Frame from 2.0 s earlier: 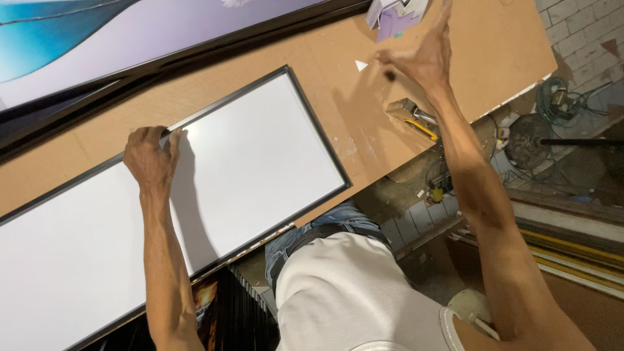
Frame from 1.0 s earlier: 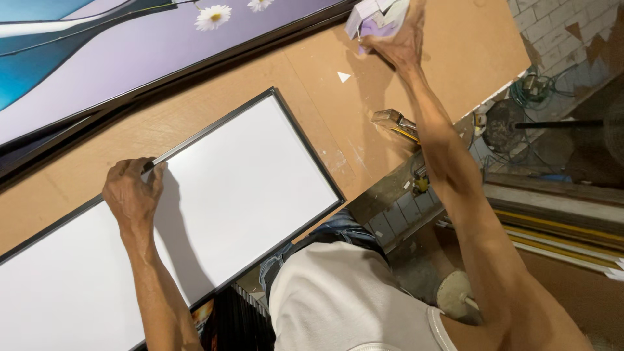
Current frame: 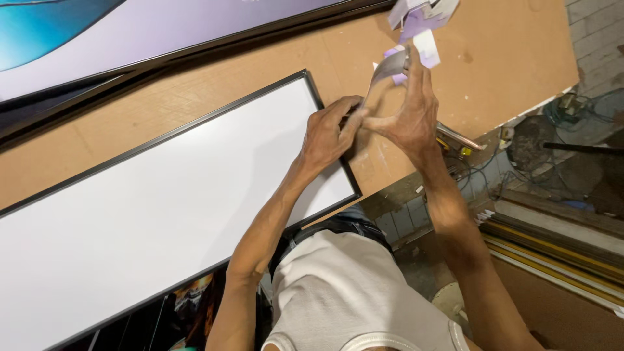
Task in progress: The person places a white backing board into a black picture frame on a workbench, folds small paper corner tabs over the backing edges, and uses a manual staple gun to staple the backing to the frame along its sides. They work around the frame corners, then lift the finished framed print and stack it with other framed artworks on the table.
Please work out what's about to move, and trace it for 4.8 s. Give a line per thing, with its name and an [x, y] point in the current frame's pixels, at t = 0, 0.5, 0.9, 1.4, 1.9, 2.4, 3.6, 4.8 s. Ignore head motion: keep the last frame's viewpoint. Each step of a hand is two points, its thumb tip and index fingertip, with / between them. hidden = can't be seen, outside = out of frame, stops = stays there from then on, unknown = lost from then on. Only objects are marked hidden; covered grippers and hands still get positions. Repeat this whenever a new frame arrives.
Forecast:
metal staple gun: [453, 139] [453, 139] [453, 139] [453, 139] [453, 139] [453, 139] [453, 139] [427, 124]
purple and white paper corner protector: [388, 70] [313, 60] [311, 69] [306, 76] [303, 76] [305, 79] [313, 81] [301, 77]
purple and white paper corner protector: [423, 51] [416, 62] stops
left hand: [359, 111]/[355, 99] [295, 46]/[285, 49] [289, 53]/[286, 55] [285, 75]/[284, 74] [288, 84]/[283, 89] [305, 97]/[303, 82] [306, 103]/[299, 86] [312, 93]/[298, 83]
right hand: [366, 116]/[415, 46] [329, 65]/[336, 40] [323, 79]/[327, 59] [321, 101]/[319, 95] [319, 96]/[316, 96] [322, 98]/[319, 96] [307, 94]/[298, 62] [439, 146]/[441, 129]

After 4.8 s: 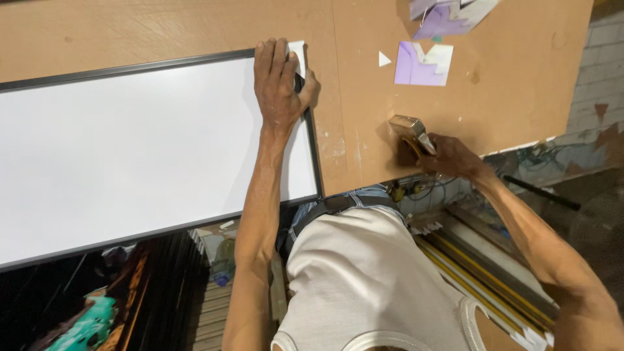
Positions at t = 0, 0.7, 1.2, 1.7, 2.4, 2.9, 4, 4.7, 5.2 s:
black picture frame with white backing: [127, 156] [127, 156] [127, 156] [141, 155] [135, 135] [144, 134] [274, 154] stops
metal staple gun: [414, 138] [343, 45] [352, 55] [447, 119] [440, 117] stops
purple and white paper corner protector: [296, 53] [283, 44] [295, 48] [299, 50] [299, 50] [299, 50] hidden hidden hidden
purple and white paper corner protector: [423, 64] [423, 64] [423, 64] [423, 64] [428, 58] [430, 52] [388, 139] [344, 175] [325, 172]
left hand: [306, 71]/[293, 56] [315, 70]/[305, 59] [315, 73]/[305, 57] [286, 197]/[270, 179] [254, 189]/[252, 185] [263, 196]/[255, 192] [294, 161]/[288, 158] [345, 201]/[342, 195] [318, 195]/[312, 186]
right hand: [419, 164]/[425, 147] [387, 51]/[376, 39] [383, 73]/[388, 54] [438, 105]/[444, 99] [428, 74]/[447, 44] [432, 70]/[448, 32] [385, 155]/[385, 98] [355, 155]/[354, 148] [341, 151]/[339, 149]

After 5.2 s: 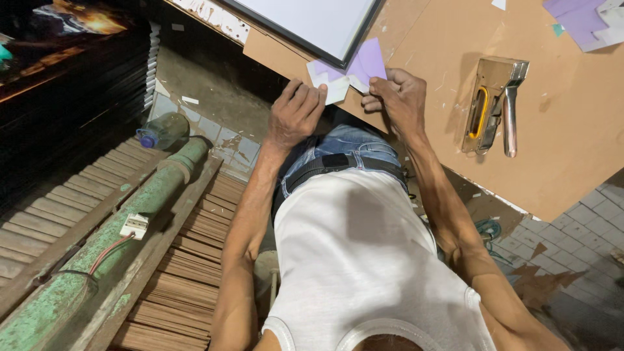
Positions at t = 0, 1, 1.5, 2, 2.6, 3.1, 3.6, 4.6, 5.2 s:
purple and white paper corner protector: [348, 75] [345, 69] [341, 70] [343, 69] [352, 69] [348, 64] [348, 65] [343, 65] [338, 61]
left hand: [318, 101]/[321, 85] [314, 85]/[318, 70] [316, 83]/[318, 70] [320, 89]/[323, 73] [323, 88]/[325, 79] [330, 84]/[330, 75] [343, 79]/[339, 70] [331, 87]/[333, 81] [327, 70]/[328, 67]
right hand: [373, 78]/[371, 78] [367, 69]/[368, 60] [370, 70]/[370, 55] [374, 77]/[373, 54] [371, 84]/[374, 52] [361, 68]/[368, 60] [358, 71]/[367, 67] [346, 71]/[357, 68] [331, 87]/[337, 69]

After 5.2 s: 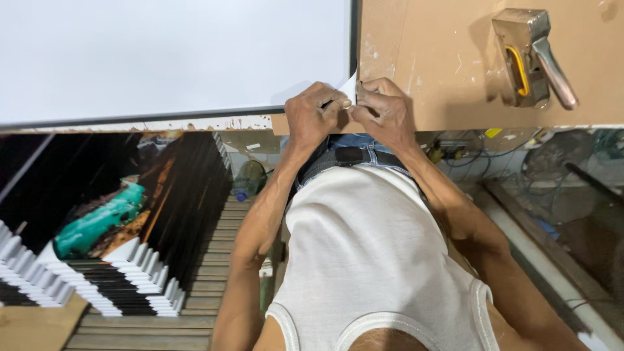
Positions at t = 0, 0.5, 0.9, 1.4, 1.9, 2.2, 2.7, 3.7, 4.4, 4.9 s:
black picture frame with white backing: [166, 57] [166, 57] [166, 57] [166, 57] [166, 57] [166, 57] [166, 57] [48, 90] outside outside
metal staple gun: [528, 60] [528, 60] [528, 60] [522, 75] [386, 130] [385, 127] [384, 127] [412, 87] stops
purple and white paper corner protector: [349, 92] [345, 105] [355, 107] [355, 108] [362, 109] [364, 110] [362, 114] [357, 96] stops
left hand: [344, 99]/[343, 97] [340, 126]/[371, 84] [344, 118]/[347, 111] [346, 120]/[348, 112] [352, 118]/[360, 109] [357, 117]/[360, 112] [357, 119]/[361, 111] [311, 101]/[311, 100] [8, 143]/[29, 87] [62, 134]/[85, 103]
right hand: [355, 110]/[352, 93] [352, 104]/[364, 101] [382, 113]/[391, 97] [509, 112]/[527, 88] [406, 162]/[404, 123] [405, 162]/[397, 122] [397, 140]/[395, 123] [384, 12]/[380, 7] outside outside

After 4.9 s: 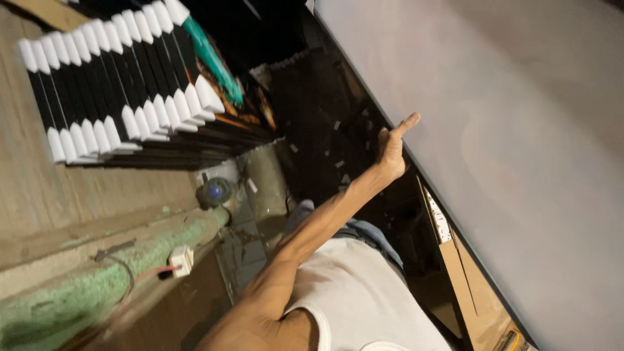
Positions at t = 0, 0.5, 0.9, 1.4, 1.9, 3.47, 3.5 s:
black picture frame with white backing: [507, 127] [404, 88] [296, 57] [249, 53] [207, 44] hidden hidden
left hand: [416, 117]/[411, 121] [350, 119]/[363, 141] [306, 211]/[318, 200] [306, 211]/[310, 205] [309, 200]/[314, 192] [447, 183]/[455, 183] [458, 180]/[467, 180]
right hand: [578, 266]/[588, 254] [504, 124]/[512, 101] [329, 54]/[324, 38] [266, 51]/[263, 29] [197, 52]/[205, 27] outside outside

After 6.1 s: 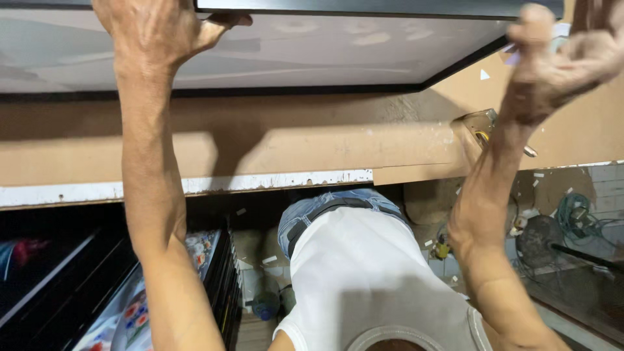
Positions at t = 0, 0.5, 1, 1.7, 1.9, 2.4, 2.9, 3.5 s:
framed print of vase and daisies: [263, 49] [263, 90] [251, 114] [282, 115] [282, 115] [282, 115] [282, 115] [275, 109]
purple and white paper corner protector: hidden hidden hidden hidden hidden [557, 75] [473, 117] [471, 116]
left hand: [223, 42]/[192, 5] [207, 39]/outside [234, 66]/[201, 59] [315, 96]/[309, 93] [331, 96]/[324, 94] [386, 101]/[379, 95] [444, 110]/[444, 108] [353, 76]/[363, 68]
right hand: [531, 17]/outside [425, 97]/[424, 101] [409, 130]/[418, 122] [488, 73]/[552, 50] [493, 70]/[563, 49] [517, 89]/[604, 66] [473, 125]/[542, 101] [485, 131]/[505, 122]

